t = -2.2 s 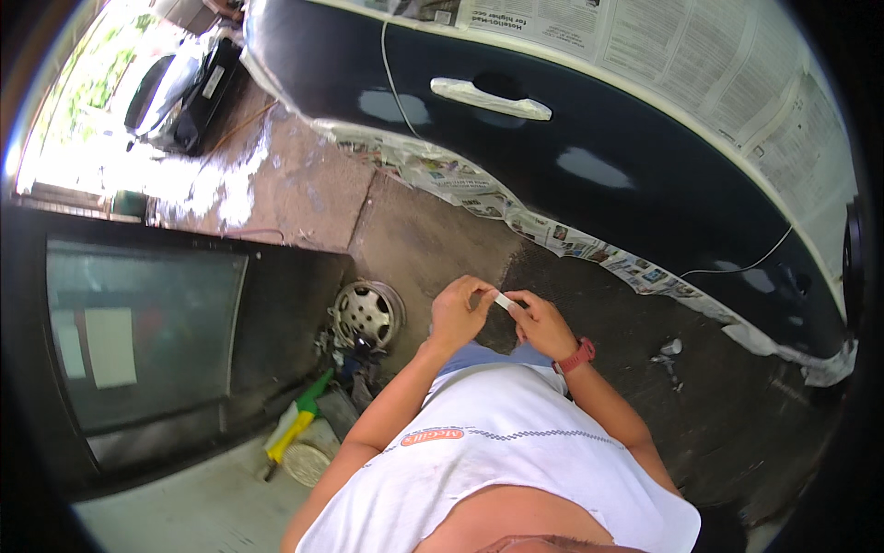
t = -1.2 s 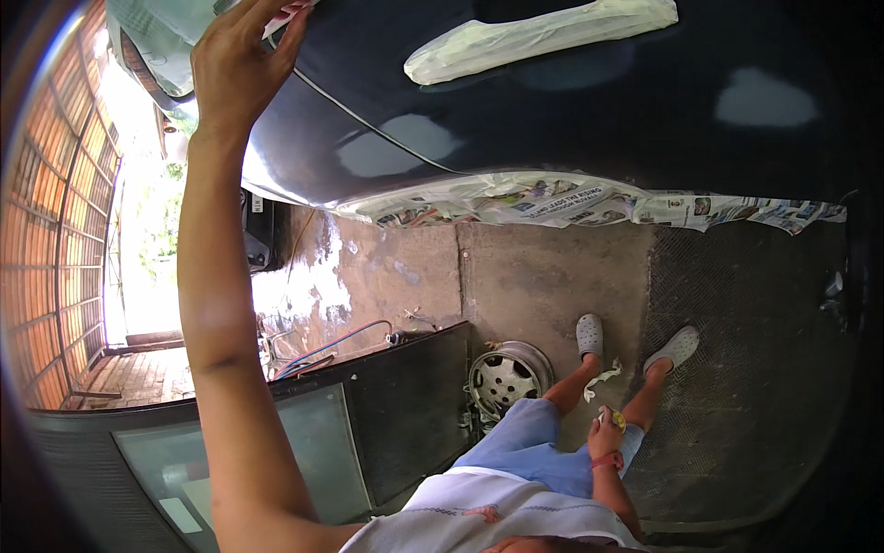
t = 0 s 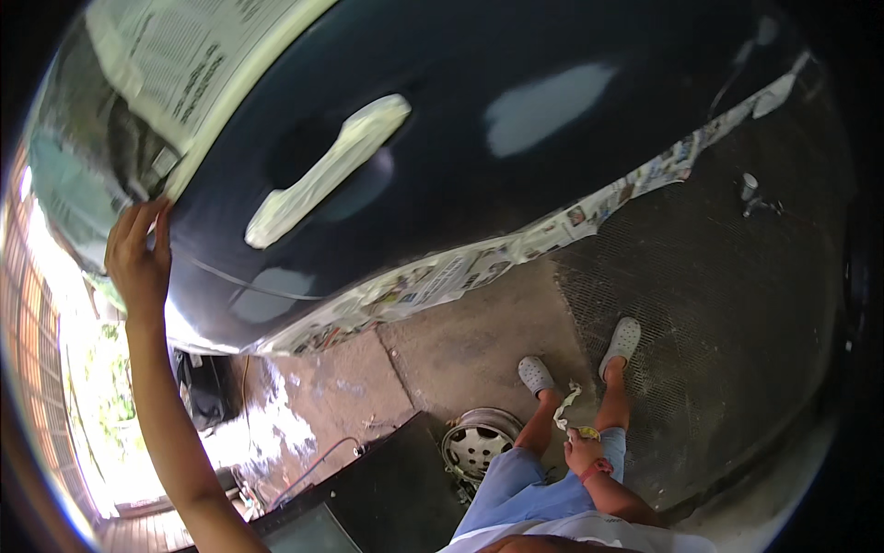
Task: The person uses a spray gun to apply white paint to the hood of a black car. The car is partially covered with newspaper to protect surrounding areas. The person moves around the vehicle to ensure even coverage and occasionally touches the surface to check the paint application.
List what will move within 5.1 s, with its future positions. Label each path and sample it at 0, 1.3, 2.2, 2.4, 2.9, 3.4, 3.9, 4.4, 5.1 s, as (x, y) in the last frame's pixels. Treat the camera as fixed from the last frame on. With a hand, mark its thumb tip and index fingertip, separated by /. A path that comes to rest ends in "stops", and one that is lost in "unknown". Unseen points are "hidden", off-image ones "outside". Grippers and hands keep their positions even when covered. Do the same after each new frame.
roll of masking tape: (586, 434) (650, 414) (838, 178) hidden hidden hidden hidden hidden hidden
left hand: (159, 212)/(155, 205) (573, 438)/(556, 420) (820, 157)/(815, 162) unknown
right hand: (568, 444)/(572, 430) (639, 415)/(648, 399) unknown

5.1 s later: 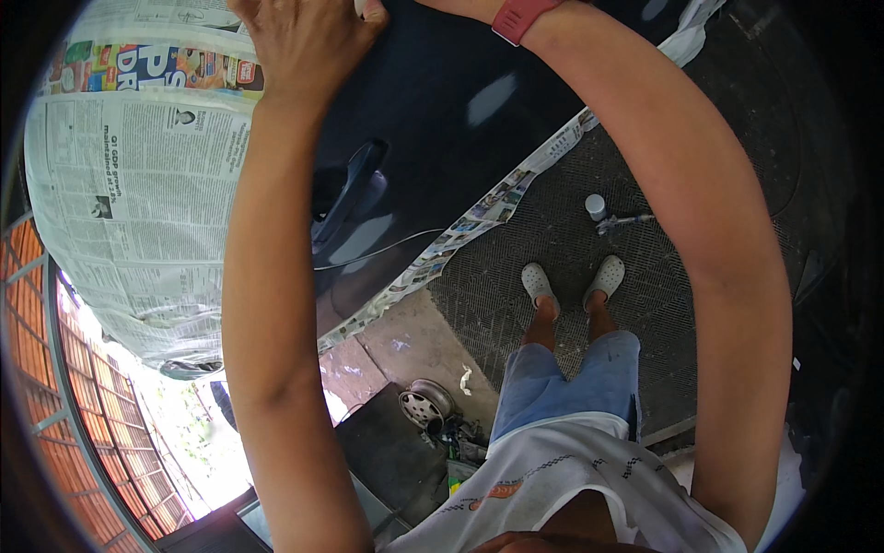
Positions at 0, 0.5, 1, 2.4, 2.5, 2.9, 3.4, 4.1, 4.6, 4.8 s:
roll of masking tape: hidden hidden hidden (799, 200) (800, 181) hidden hidden hidden hidden hidden
left hand: outside outside outside (776, 178)/(774, 181) (764, 143)/(762, 148) outside unknown
right hand: outside outside (645, 259)/(645, 264) (817, 217)/(799, 158) (821, 194)/(800, 144) unknown

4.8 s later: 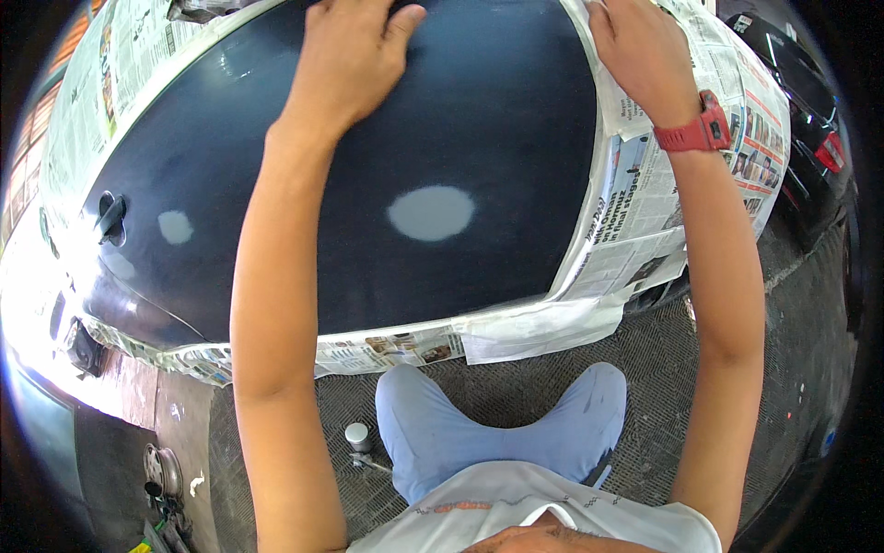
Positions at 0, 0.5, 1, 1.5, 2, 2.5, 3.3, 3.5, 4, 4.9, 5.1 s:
left hand: (409, 8)/outside outside (361, 3)/outside (342, 8)/(331, 1) (343, 1)/(337, 1) outside outside outside outside outside outside
right hand: (605, 2)/outside (675, 39)/(659, 13) outside outside outside outside outside outside outside outside outside

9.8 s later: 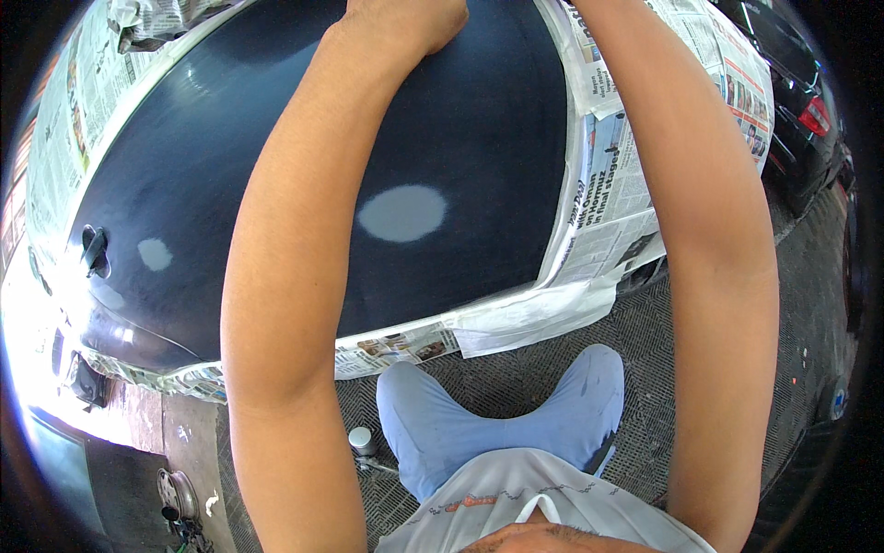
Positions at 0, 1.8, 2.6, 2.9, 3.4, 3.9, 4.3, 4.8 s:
left hand: outside (253, 8)/outside (333, 9)/outside (426, 165)/(451, 116) (450, 343)/(482, 307) outside outside outside
right hand: outside outside outside outside outside outside outside (606, 538)/(608, 521)

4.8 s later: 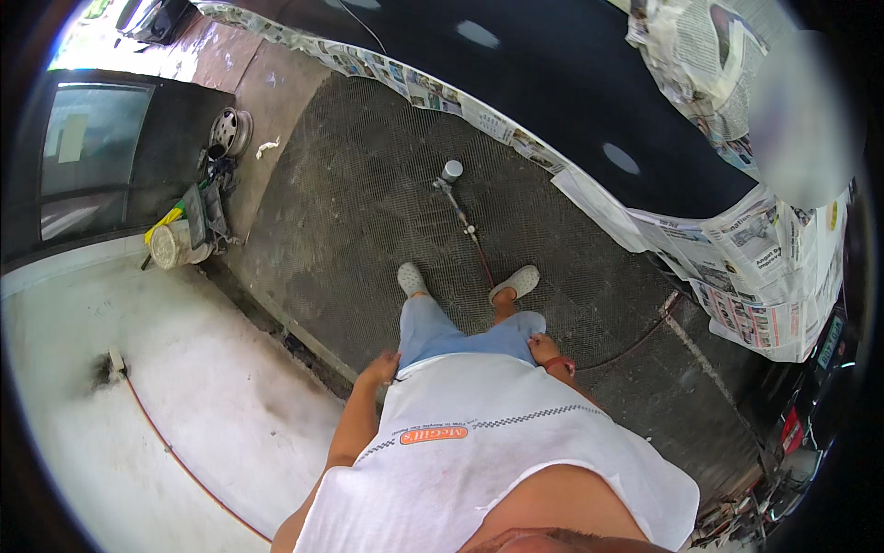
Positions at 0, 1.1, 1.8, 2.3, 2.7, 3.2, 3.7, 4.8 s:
spray gun with metal paint cup: (447, 180) (447, 180) (364, 221) (272, 234) (210, 225) (165, 212) (152, 161) (82, 175)
red air hose: (628, 347) (628, 347) (505, 263) hidden hidden hidden (239, 213) (145, 203)
left hand: (401, 353)/(395, 358) (375, 313)/(370, 303) (379, 333)/(374, 316) (119, 256)/(117, 240) unknown
right hand: (529, 340)/(535, 334) (464, 202)/(481, 194) (383, 251)/(385, 236) (302, 258)/(291, 230) (225, 246)/(237, 221) (179, 227)/(187, 212) (155, 182)/(172, 172) (81, 188)/(89, 179)

